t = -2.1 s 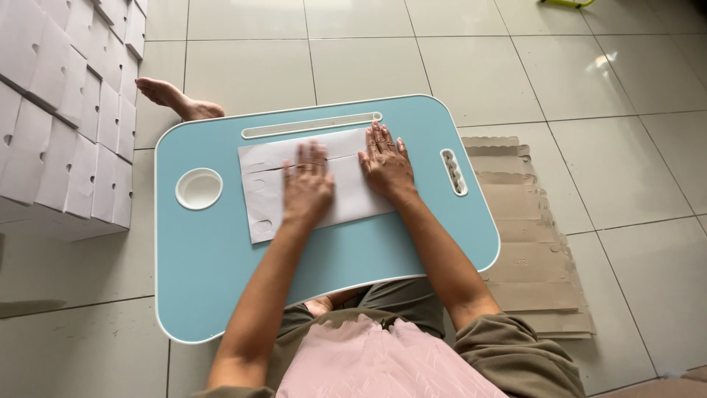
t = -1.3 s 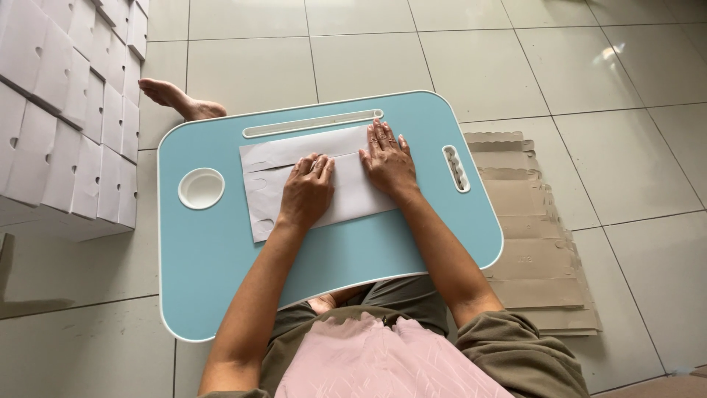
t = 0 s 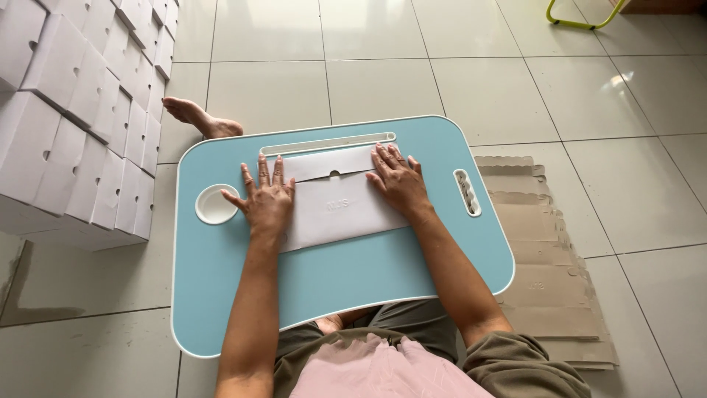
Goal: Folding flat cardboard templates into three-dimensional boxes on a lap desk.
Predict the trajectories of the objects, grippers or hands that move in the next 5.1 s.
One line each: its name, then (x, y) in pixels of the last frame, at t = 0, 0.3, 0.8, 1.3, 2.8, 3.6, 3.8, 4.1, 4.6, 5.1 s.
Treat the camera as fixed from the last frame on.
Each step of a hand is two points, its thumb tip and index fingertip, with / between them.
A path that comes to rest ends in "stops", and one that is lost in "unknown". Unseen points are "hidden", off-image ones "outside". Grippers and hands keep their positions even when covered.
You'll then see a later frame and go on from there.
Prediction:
white and brown cardboard box template: (336, 197) (337, 195) (338, 196) (339, 200) (354, 227) (349, 222) stops
left hand: (292, 179)/(280, 160) (279, 177)/(271, 158) (279, 177)/(273, 157) (280, 167)/(273, 152) (339, 307)/(325, 265) (295, 316)/(298, 305) (298, 311)/(299, 308) (309, 303)/(323, 296) (379, 325)/(392, 285) (369, 310)/(381, 280)
right hand: (367, 176)/(371, 153) (378, 167)/(385, 150) (374, 162)/(386, 168) (369, 169)/(389, 167) (390, 296)/(399, 258) (434, 289)/(440, 286) (436, 285)/(439, 285) (420, 278)/(412, 265) (390, 287)/(399, 250) (441, 218)/(435, 202)

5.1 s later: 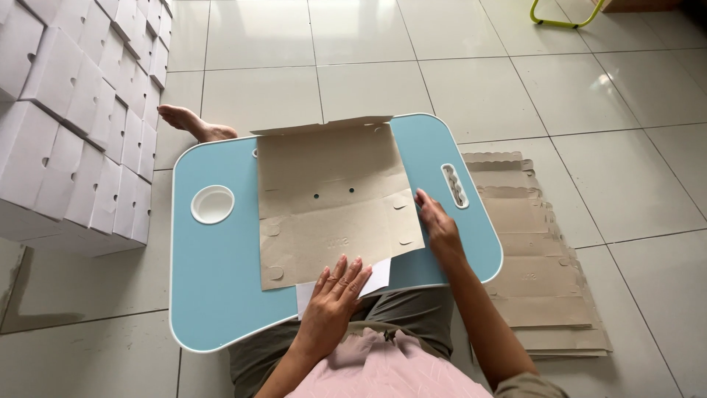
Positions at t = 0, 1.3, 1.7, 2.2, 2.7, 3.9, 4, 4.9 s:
left hand: (357, 299)/(367, 268) (251, 217)/(247, 204) (289, 209)/(299, 202) (346, 217)/(339, 187) (366, 222)/(363, 192) (256, 155)/(246, 146) (246, 145)/(240, 135) (300, 157)/(275, 129)
right hand: (424, 207)/(419, 193) (335, 224)/(347, 193) (335, 223)/(348, 192) (337, 219)/(347, 187) (399, 136)/(402, 122) (325, 155)/(339, 130) (324, 155)/(339, 129) (348, 145)/(384, 105)

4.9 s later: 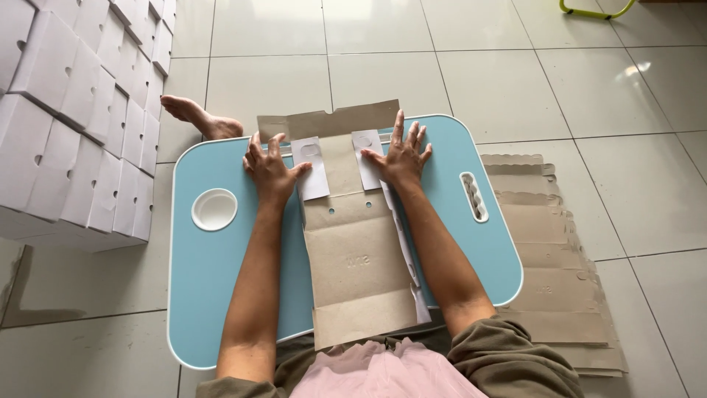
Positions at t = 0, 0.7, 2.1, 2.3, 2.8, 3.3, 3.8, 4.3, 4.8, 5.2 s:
left hand: (310, 165)/(283, 135) (303, 170)/(303, 138) (352, 279)/(329, 240) (289, 261)/(238, 225) (341, 217)/(311, 182) (349, 346)/(318, 289) (337, 333)/(337, 313) (314, 314)/(316, 291) (285, 296)/(283, 285) (292, 289)/(288, 286)
right hand: (360, 153)/(401, 110) (353, 149)/(387, 90) (367, 291)/(378, 242) (456, 229)/(433, 194) (348, 207)/(366, 172) (400, 320)/(404, 259) (383, 329)/(383, 292) (394, 297)/(388, 283) (401, 275)/(409, 284) (401, 271)/(409, 280)

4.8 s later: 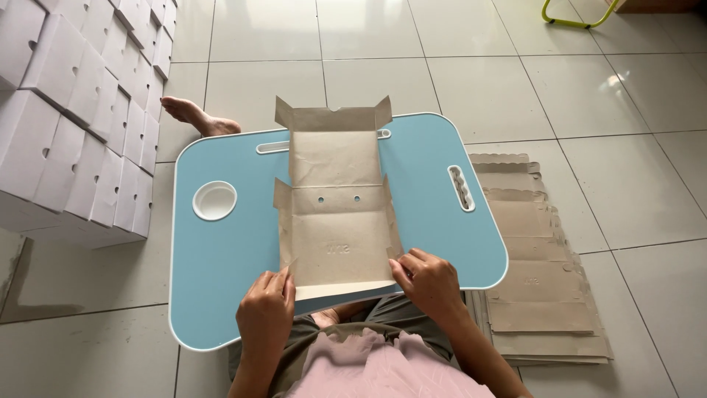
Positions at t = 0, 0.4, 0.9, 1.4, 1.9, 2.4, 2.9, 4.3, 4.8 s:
white and brown cardboard box template: (338, 202) (336, 204) (335, 203) (319, 200) (315, 196) (320, 194) (344, 193) (355, 193) (344, 194)
left hand: (285, 282)/(283, 272) (292, 276)/(288, 273) (307, 271)/(303, 254) (362, 281)/(359, 260) (354, 273)/(351, 250) (368, 269)/(368, 251) (301, 256)/(303, 230) (345, 269)/(331, 240) (313, 258)/(307, 231)
right hand: (397, 262)/(404, 270) (397, 259)/(404, 268) (389, 265)/(399, 273) (372, 268)/(371, 262) (371, 256)/(366, 243) (369, 255)/(367, 234) (414, 232)/(413, 232) (361, 278)/(354, 258) (349, 277)/(344, 266)

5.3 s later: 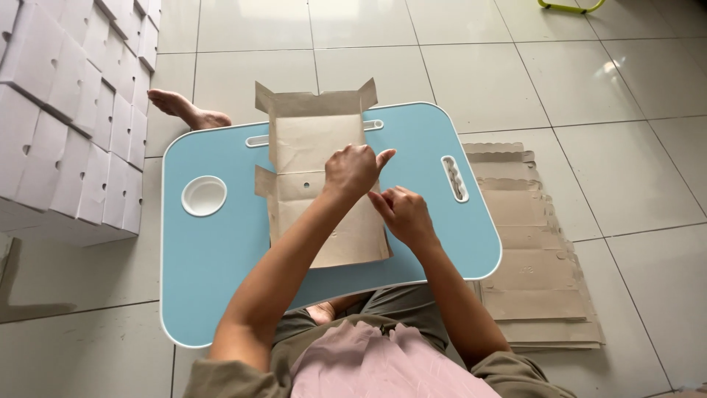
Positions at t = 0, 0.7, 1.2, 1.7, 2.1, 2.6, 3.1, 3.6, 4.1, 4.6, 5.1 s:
white and brown cardboard box template: (324, 182) (314, 170) (322, 169) (317, 170) (316, 171) (319, 175) (319, 176) (327, 170) (333, 169) stops
left hand: (392, 153)/(368, 172) (342, 152)/(348, 143) (363, 189)/(362, 178) (354, 191)/(359, 182) (353, 198)/(359, 187) (326, 190)/(333, 179) (261, 190)/(254, 188) (275, 214)/(279, 202) (293, 205)/(294, 201) stops
right hand: (369, 194)/(384, 211) (378, 181)/(376, 188) (379, 182)/(381, 190) (374, 184)/(374, 189) (370, 181)/(370, 189) (374, 178)/(378, 173) (263, 172)/(237, 167) (287, 164)/(283, 180) (313, 199)/(308, 191) (312, 201)/(298, 189) (313, 204)/(301, 194)

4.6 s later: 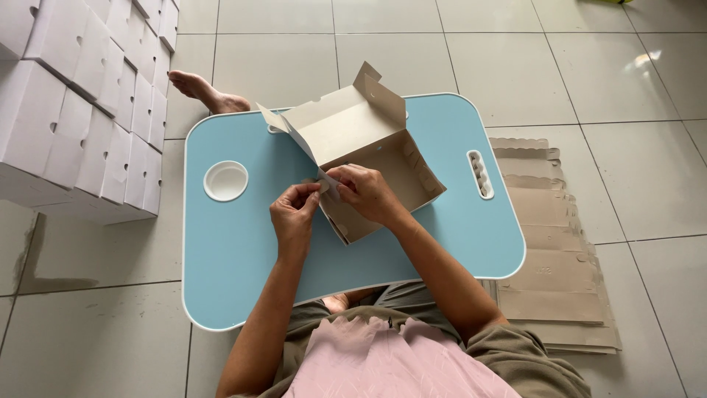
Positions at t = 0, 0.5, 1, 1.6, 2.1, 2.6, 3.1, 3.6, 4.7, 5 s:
white and brown cardboard box template: (359, 156) (359, 158) (363, 158) (352, 165) (350, 162) (354, 162) (364, 154) (357, 158) (356, 125) (351, 126)
left hand: (321, 193)/(321, 186) (319, 197)/(324, 187) (317, 188)/(302, 171) (260, 154)/(259, 157) (300, 140)/(294, 137) (303, 137)/(297, 142) (302, 139)/(295, 155) (453, 153)/(417, 165) (397, 126)/(406, 113) (397, 128)/(405, 112)
right hand: (338, 188)/(324, 176) (338, 191)/(326, 181) (332, 194)/(324, 183) (425, 116)/(414, 113) (390, 121)/(388, 122) (395, 127)/(401, 110) (387, 131)/(433, 93) (386, 151)/(410, 106) (422, 123)/(415, 116) (422, 125)/(413, 119)

